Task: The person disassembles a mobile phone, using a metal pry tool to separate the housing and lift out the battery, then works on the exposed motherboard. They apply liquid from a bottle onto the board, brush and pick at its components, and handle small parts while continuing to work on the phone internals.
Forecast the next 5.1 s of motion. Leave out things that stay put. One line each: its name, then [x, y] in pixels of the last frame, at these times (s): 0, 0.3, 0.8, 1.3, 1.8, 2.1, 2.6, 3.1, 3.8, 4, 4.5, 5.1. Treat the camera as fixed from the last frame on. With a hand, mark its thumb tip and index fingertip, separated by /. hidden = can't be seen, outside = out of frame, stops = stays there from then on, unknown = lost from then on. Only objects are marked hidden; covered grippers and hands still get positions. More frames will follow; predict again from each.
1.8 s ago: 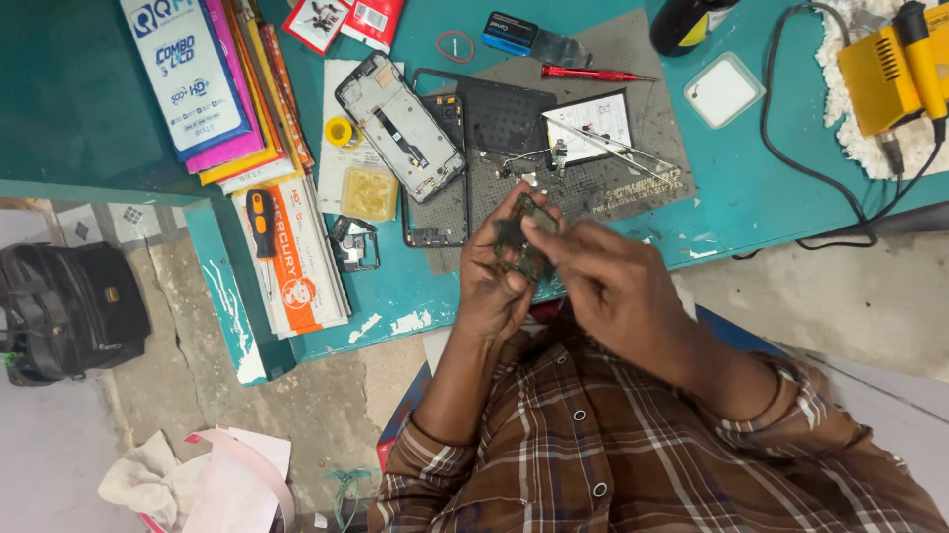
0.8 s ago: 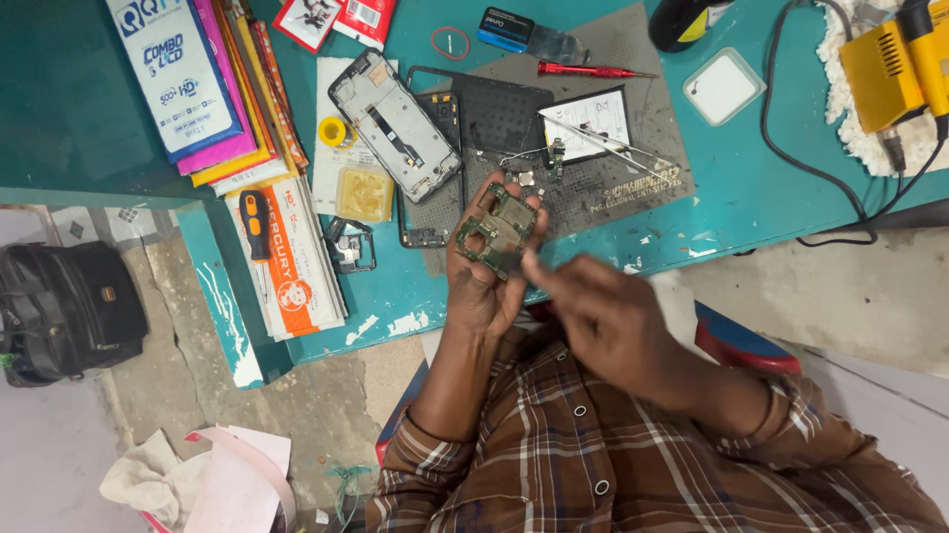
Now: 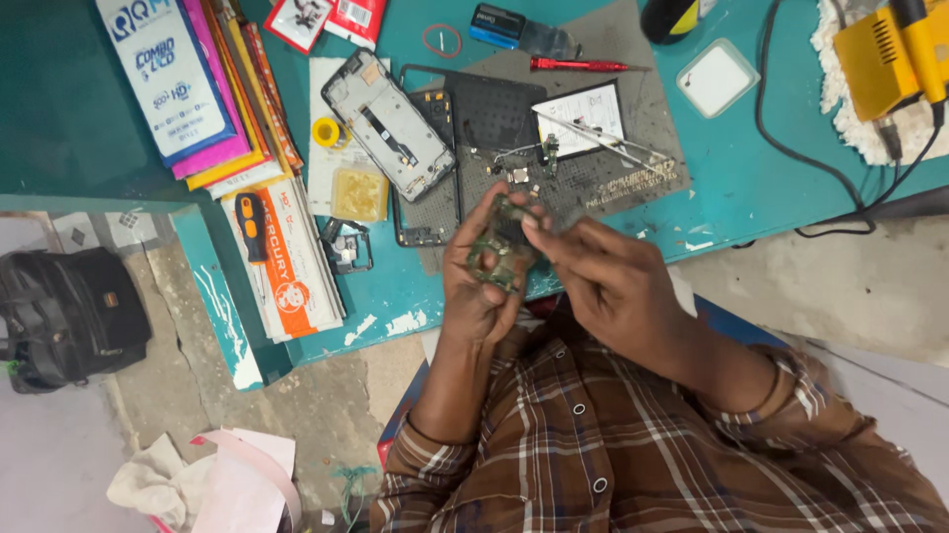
green phone motherboard: [504, 247] [521, 250] [506, 239] [507, 236] [533, 236] [511, 225] [508, 222] [513, 215] [477, 210] [496, 211] [504, 232] [502, 240]
green and black toothbrush: [513, 225] [522, 231] [543, 219] [554, 208] [549, 186] [565, 199] [533, 212] [484, 247] [522, 251] [499, 245] [519, 208] [517, 222]
left hand: [486, 289]/[506, 188] [504, 299]/[516, 197] [498, 287]/[503, 188] [495, 279]/[504, 181] [514, 275]/[526, 184] [495, 267]/[511, 175] [496, 264]/[505, 166] [498, 263]/[517, 167] [460, 252]/[481, 162] [470, 256]/[492, 160] [482, 272]/[505, 174] [488, 282]/[501, 180]
right hand: [561, 264]/[533, 227] [575, 257]/[536, 217] [587, 248]/[551, 210] [599, 245]/[562, 203] [595, 227]/[562, 184] [603, 237]/[567, 193] [575, 249]/[545, 210] [544, 261]/[508, 223] [564, 274]/[531, 238] [554, 274]/[517, 236] [559, 251]/[525, 210] [561, 252]/[523, 211]

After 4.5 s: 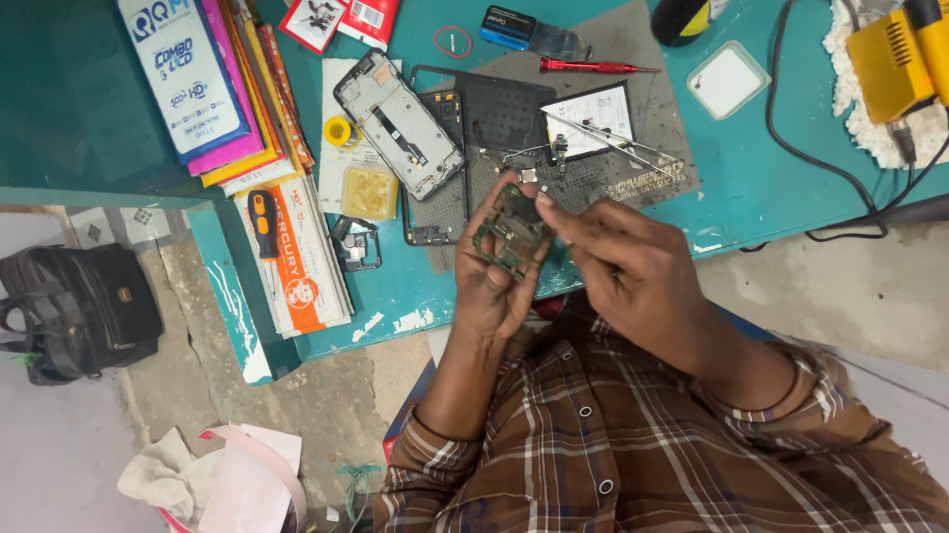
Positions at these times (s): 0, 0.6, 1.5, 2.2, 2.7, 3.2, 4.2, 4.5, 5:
green and black toothbrush: [526, 209] [525, 222] [534, 222] [544, 204] [543, 242] [557, 204] [513, 259] [507, 252] [534, 243]
right hand: [566, 252]/[533, 211] [569, 253]/[530, 212] [581, 239]/[549, 202] [595, 237]/[556, 197] [583, 261]/[557, 223] [589, 241]/[566, 208] [561, 284]/[531, 252] [556, 280]/[519, 244] [577, 282]/[539, 244]

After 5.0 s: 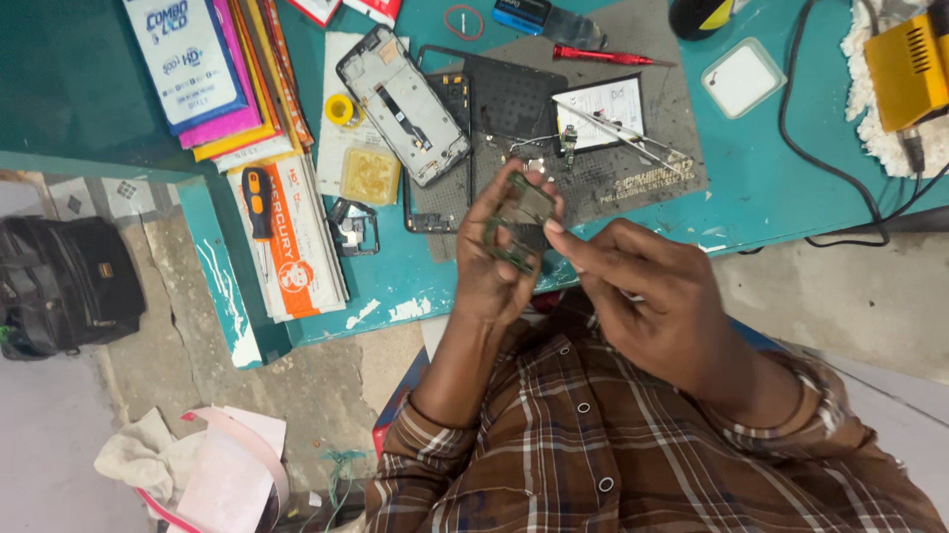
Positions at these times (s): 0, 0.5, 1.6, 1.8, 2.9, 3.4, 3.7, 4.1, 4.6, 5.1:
green phone motherboard: [519, 222] [528, 245] [546, 249] [536, 240] [493, 222] [522, 236] [529, 232] [528, 226] [505, 230] [497, 228]
green and black toothbrush: [537, 235] [540, 197] [643, 203] [638, 225] [623, 256] [624, 248] [609, 251] [604, 260] [624, 244] [608, 241]
left hand: [499, 267]/[518, 164] [498, 274]/[547, 183] [508, 273]/[565, 193] [505, 269]/[555, 188] [477, 266]/[488, 153] [514, 287]/[519, 175] [527, 287]/[531, 173] [515, 281]/[522, 170] [495, 280]/[506, 168] [472, 273]/[499, 167]
right hand: [578, 277]/[543, 237] [568, 229]/[542, 200] [569, 226]/[591, 210] [570, 246]/[593, 238] [564, 249]/[588, 251] [559, 242]/[588, 242] [543, 244]/[572, 246] [543, 255]/[570, 254] [552, 241]/[580, 238] [552, 243]/[578, 240]

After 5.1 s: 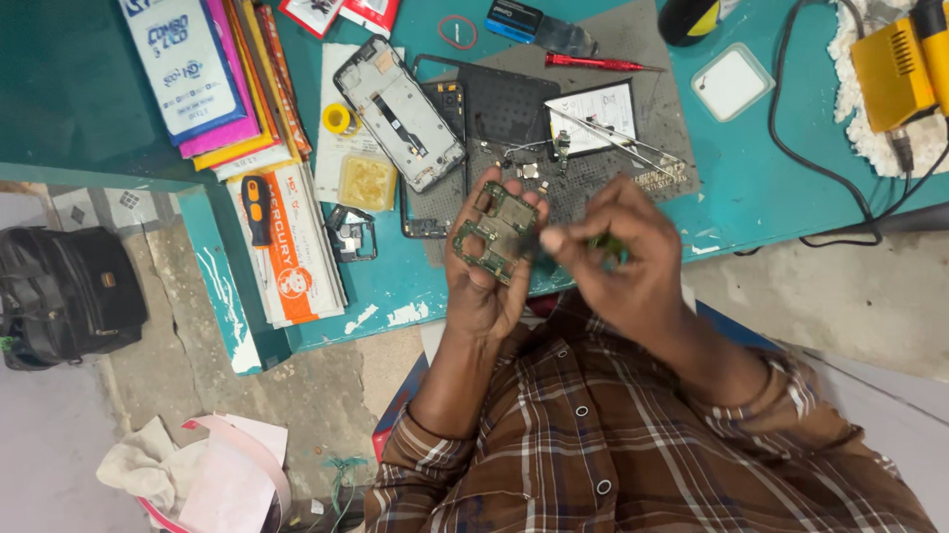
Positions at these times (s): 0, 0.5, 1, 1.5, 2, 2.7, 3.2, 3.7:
green phone motherboard: [494, 232] [516, 251] [526, 259] [507, 241] [519, 241] [496, 223] [496, 206] [545, 210]
green and black toothbrush: [603, 244] [617, 239] [607, 234] [627, 224] [634, 208] [603, 239] [622, 232] [613, 247]
left hand: [469, 277]/[495, 173] [498, 299]/[513, 187] [520, 309]/[523, 196] [496, 286]/[502, 179] [508, 292]/[515, 180] [479, 270]/[496, 158] [480, 244]/[491, 152] [539, 266]/[527, 166]
right hand: [548, 247]/[573, 243] [557, 236]/[583, 230] [544, 230]/[567, 218] [561, 215]/[585, 210] [558, 206]/[583, 203] [558, 222]/[586, 233] [550, 282]/[569, 224] [572, 219]/[569, 221]

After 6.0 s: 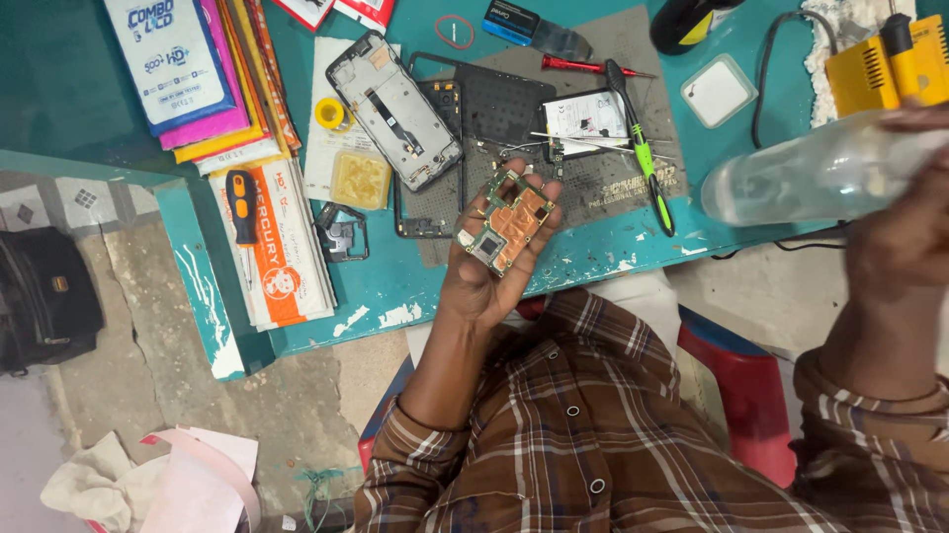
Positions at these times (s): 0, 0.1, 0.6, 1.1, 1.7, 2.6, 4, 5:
green phone motherboard: [509, 222] [510, 224] [518, 210] [542, 214] [554, 224] [565, 234] [487, 248] [495, 247]
clear plastic spray bottle: hidden [812, 174] [769, 207] [629, 292] [640, 274] [646, 240] hidden hidden
left hand: [461, 266]/[518, 166] [465, 270]/[519, 165] [515, 276]/[515, 148] [559, 285]/[532, 149] [573, 290]/[551, 163] [567, 304]/[563, 180] [472, 297]/[492, 196] [457, 289]/[505, 192]

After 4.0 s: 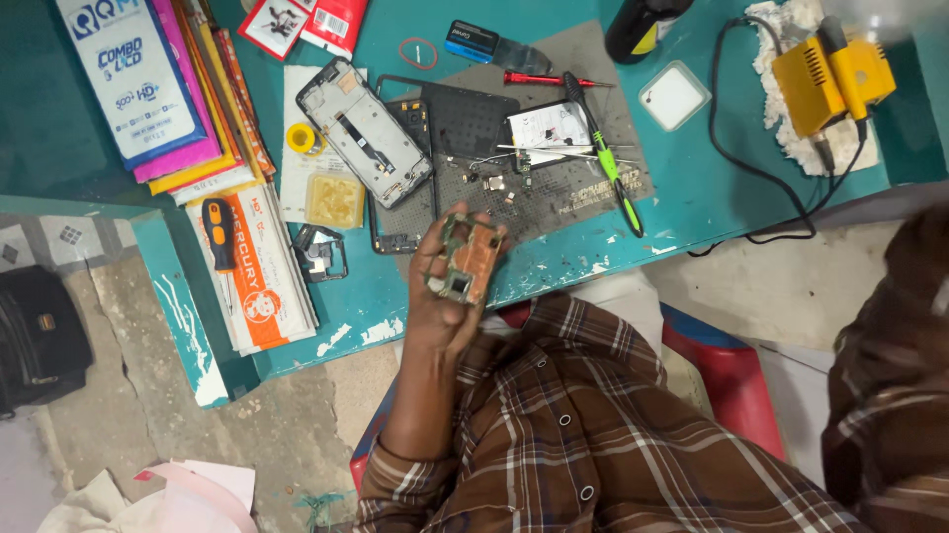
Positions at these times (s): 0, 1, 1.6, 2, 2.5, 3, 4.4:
green phone motherboard: [467, 259] [476, 258] [492, 230] [502, 233] [490, 239] [500, 240] [490, 234]
green and black toothbrush: [603, 152] [603, 152] [640, 122] [532, 218] [518, 212] [507, 231] [472, 265]
left hand: [454, 308]/[470, 208] [439, 301]/[483, 204] [455, 270]/[499, 180] [494, 276]/[496, 176] [487, 283]/[484, 183] [498, 290]/[502, 194] [469, 285]/[489, 191]

